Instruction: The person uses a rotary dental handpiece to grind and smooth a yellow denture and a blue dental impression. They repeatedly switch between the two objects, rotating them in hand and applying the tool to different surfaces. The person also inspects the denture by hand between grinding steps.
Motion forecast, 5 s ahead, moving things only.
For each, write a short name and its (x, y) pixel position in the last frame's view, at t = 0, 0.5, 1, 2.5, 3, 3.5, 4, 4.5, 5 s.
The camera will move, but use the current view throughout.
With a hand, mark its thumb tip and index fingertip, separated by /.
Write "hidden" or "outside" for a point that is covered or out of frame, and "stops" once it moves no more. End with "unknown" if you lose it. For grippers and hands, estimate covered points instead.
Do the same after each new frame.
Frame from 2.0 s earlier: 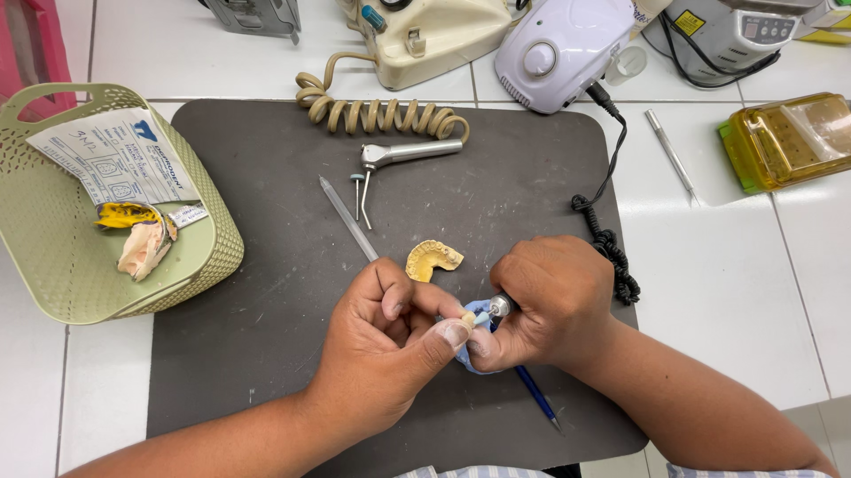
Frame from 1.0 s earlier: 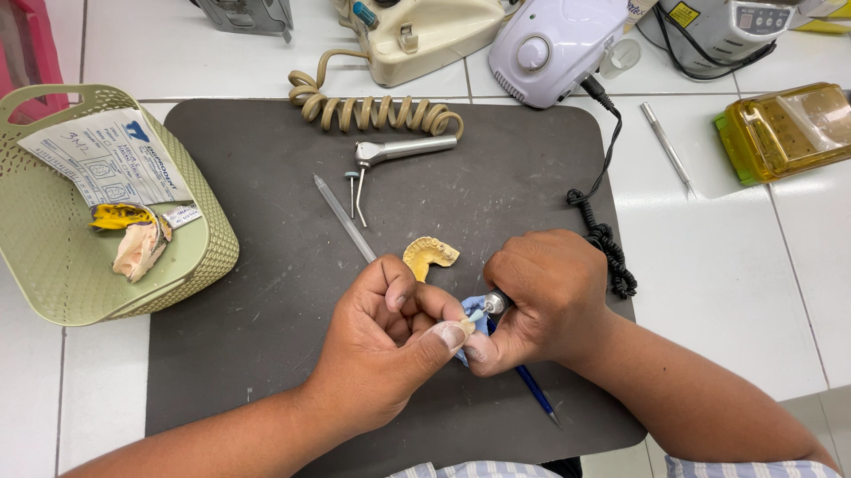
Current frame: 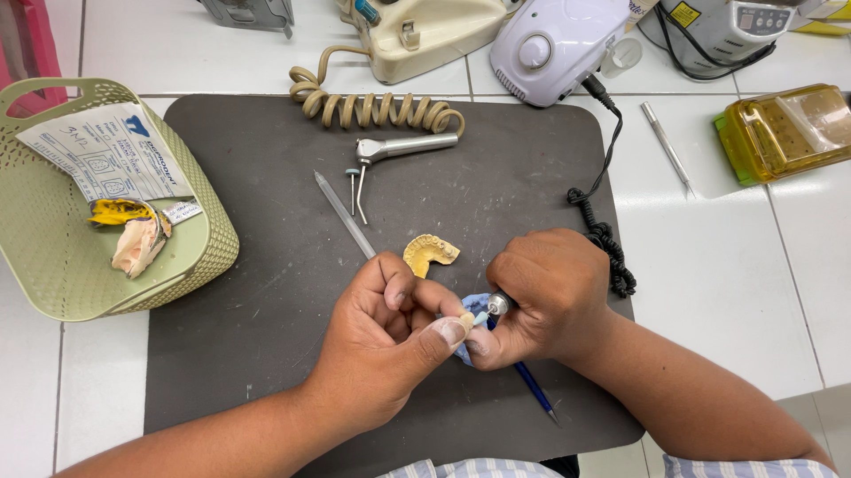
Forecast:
small ivory dental crown: (467, 320) (478, 294) (538, 221) (496, 303) (466, 294) (493, 327) (533, 273) (550, 307) (556, 321)
black rotary dental handpiece: (509, 299) (517, 284) (566, 237) (540, 198) (550, 187) (565, 180) stops
left hand: (451, 323)/(404, 302) (460, 299)/(417, 284) (526, 226)/(498, 210) (493, 318)/(484, 272) (447, 303)/(481, 214) (468, 329)/(532, 221) (522, 284)/(511, 193) (533, 319)/(516, 247) (534, 332)/(523, 310)
right hand: (452, 336)/(511, 300) (465, 307)/(522, 278) (549, 240)/(589, 219) (534, 253)/(537, 227) (539, 230)/(548, 188) (556, 271)/(567, 239) (557, 321)/(597, 282) (548, 324)/(569, 300) (556, 343)/(569, 323)

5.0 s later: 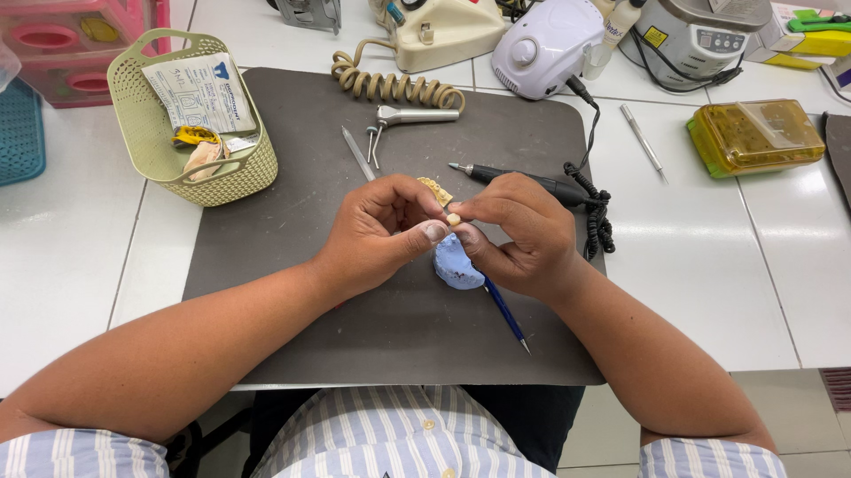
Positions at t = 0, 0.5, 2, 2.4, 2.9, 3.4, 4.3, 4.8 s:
small ivory dental crown: (453, 219) (452, 224) (446, 248) (437, 210) (401, 166) (369, 126) (396, 139) (405, 148)
metal air syringe with coiled hose: (408, 116) (408, 116) (408, 116) (408, 116) (398, 109) (527, 106) (510, 190) (513, 197)
left hand: (440, 231)/(435, 217) (440, 232)/(435, 220) (435, 247)/(444, 251) (429, 210)/(435, 210) (344, 115)/(338, 115) (361, 130)/(374, 119) (389, 140)/(398, 132) (397, 148)/(409, 144)
right hand: (451, 232)/(457, 213) (450, 233)/(459, 217) (441, 262)/(459, 235) (461, 223)/(469, 189) (388, 122)/(373, 92) (475, 90)/(486, 93) (488, 121)/(479, 147) (498, 129)/(489, 152)

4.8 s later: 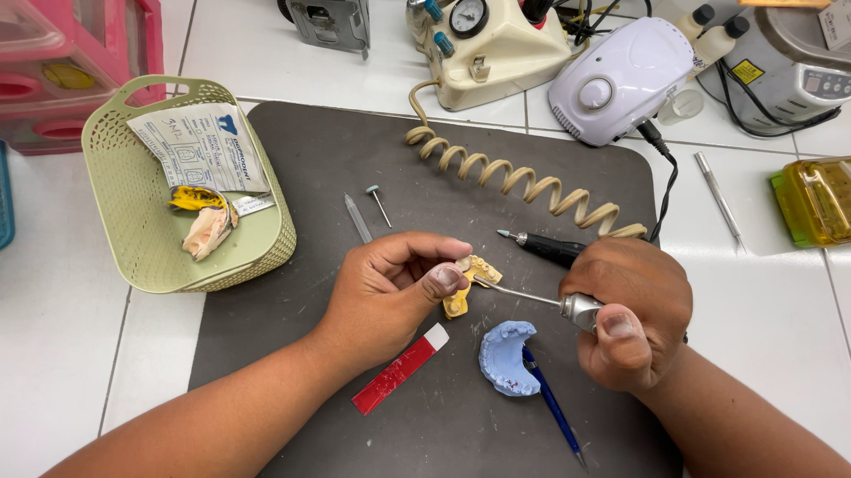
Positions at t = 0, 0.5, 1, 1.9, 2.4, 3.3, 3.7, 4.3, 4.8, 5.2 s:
small ivory dental crown: (463, 264) (466, 265) (451, 257) (458, 264) (461, 264) (479, 291) (480, 290) (481, 292) stops
metal air syringe with coiled hose: (582, 309) (587, 301) (571, 285) (556, 304) (565, 317) (605, 317) (603, 324) (615, 332) stops
left hand: (454, 269)/(465, 254) (461, 279)/(470, 257) (448, 271)/(452, 247) (456, 280)/(461, 256) (459, 279)/(462, 256) (471, 307)/(478, 284) (473, 305)/(479, 283) (472, 309)/(480, 286) (474, 312)/(481, 287) (475, 313)/(476, 295)
right hand: (606, 298)/(579, 300) (610, 286)/(583, 292) (574, 277)/(586, 283) (563, 300)/(573, 297) (578, 310)/(575, 308) (635, 305)/(597, 303) (630, 312)/(595, 308) (635, 309)/(608, 311) (636, 308)/(604, 307) (642, 305)/(605, 310)

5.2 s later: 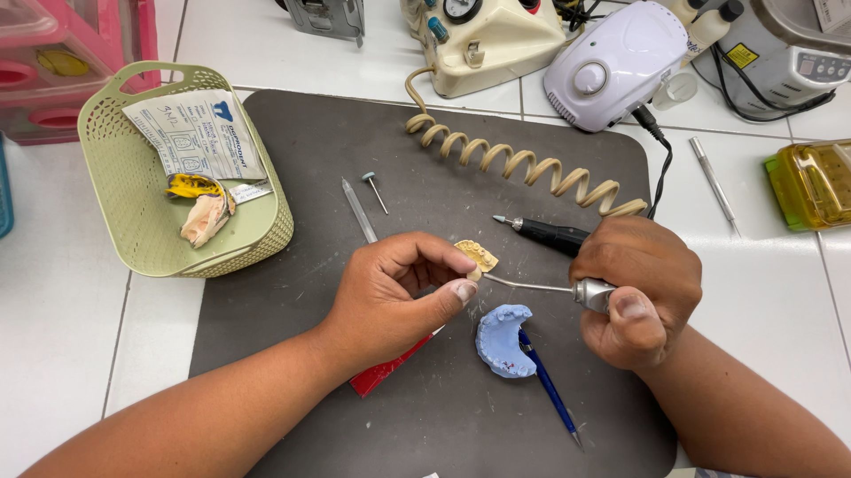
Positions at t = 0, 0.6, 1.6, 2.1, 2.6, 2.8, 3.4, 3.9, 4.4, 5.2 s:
small ivory dental crown: (475, 275) (474, 274) (472, 286) (471, 292) (472, 292) (472, 290) (472, 295) (473, 299) (474, 301) (475, 286)
metal air syringe with coiled hose: (594, 293) (599, 295) (592, 295) (597, 304) (591, 309) (588, 304) (584, 307) (579, 314) (578, 315) (598, 307)
left hand: (466, 290)/(467, 273) (465, 288)/(472, 268) (458, 299)/(456, 288) (474, 307)/(468, 287) (476, 307)/(468, 287) (475, 305)/(470, 286) (478, 311)/(467, 290) (479, 317)/(461, 297) (480, 315)/(462, 301) (472, 303)/(472, 282)
right hand: (624, 273)/(591, 282) (623, 281)/(607, 292) (613, 282)/(598, 291) (622, 287)/(608, 306) (615, 289)/(587, 299) (609, 285)/(583, 292) (601, 292)/(578, 294) (603, 303)/(575, 300) (596, 296)/(572, 300) (625, 294)/(587, 295)

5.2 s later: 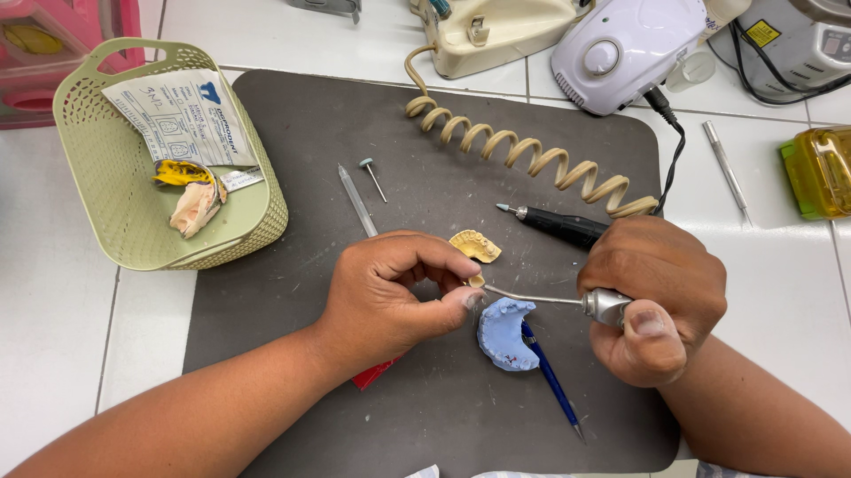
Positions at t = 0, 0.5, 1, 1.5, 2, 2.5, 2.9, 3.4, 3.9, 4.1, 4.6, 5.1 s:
small ivory dental crown: (476, 280) (474, 275) (474, 269) (478, 270) (449, 234) (463, 241) (479, 261) (486, 276) (489, 272) (488, 270) (492, 278) (498, 294)
metal air syringe with coiled hose: (605, 305) (599, 307) (596, 311) (594, 309) (575, 325) (567, 381) (546, 405) (543, 407) (539, 424) (531, 440) stops
left hand: (473, 297)/(472, 275) (470, 290)/(472, 268) (469, 281)/(477, 263) (473, 284)/(477, 263) (446, 248)/(450, 227) (455, 256)/(461, 234) (471, 278)/(475, 254) (478, 293)/(482, 271) (481, 292)/(484, 268) (479, 285)/(485, 262) (489, 296)/(490, 271) (493, 309)/(495, 285)
right hand: (636, 293)/(593, 291) (625, 298)/(592, 286) (615, 290)/(591, 296) (623, 298)/(590, 299) (603, 356)/(546, 319) (592, 407)/(568, 380) (551, 430)/(567, 398) (556, 430)/(560, 404) (552, 451)/(558, 419) (540, 467)/(546, 432) (540, 459)/(541, 424) (539, 463)/(547, 431)

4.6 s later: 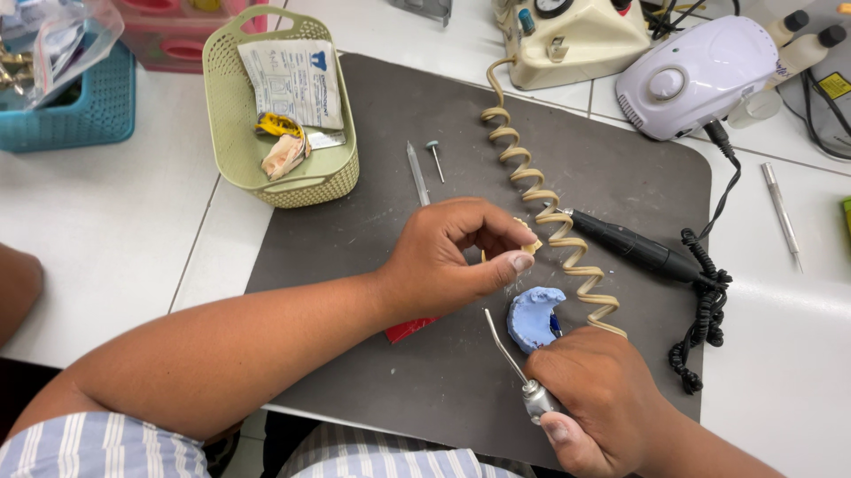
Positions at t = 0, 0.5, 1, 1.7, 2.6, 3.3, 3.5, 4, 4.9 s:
small ivory dental crown: (528, 248) (531, 260) (533, 272) (534, 277) (528, 260) (517, 251) (518, 257) (521, 262) (528, 241)
metal air syringe with coiled hose: (540, 400) (538, 405) (540, 407) (542, 413) (582, 371) (611, 350) (611, 356) (623, 358) (631, 316)
left hand: (523, 263)/(526, 243) (524, 273)/(529, 251) (528, 286)/(529, 264) (530, 291)/(533, 267) (518, 269)/(532, 250) (511, 263)/(515, 246) (514, 272)/(515, 249) (518, 283)/(510, 259) (520, 248)/(512, 232)
right hand: (546, 420)/(551, 396) (544, 425)/(555, 403) (546, 428)/(552, 403) (546, 436)/(550, 408) (595, 383)/(582, 372) (639, 342)/(588, 348) (641, 353)/(593, 361) (648, 346)/(602, 363) (654, 299)/(614, 324)

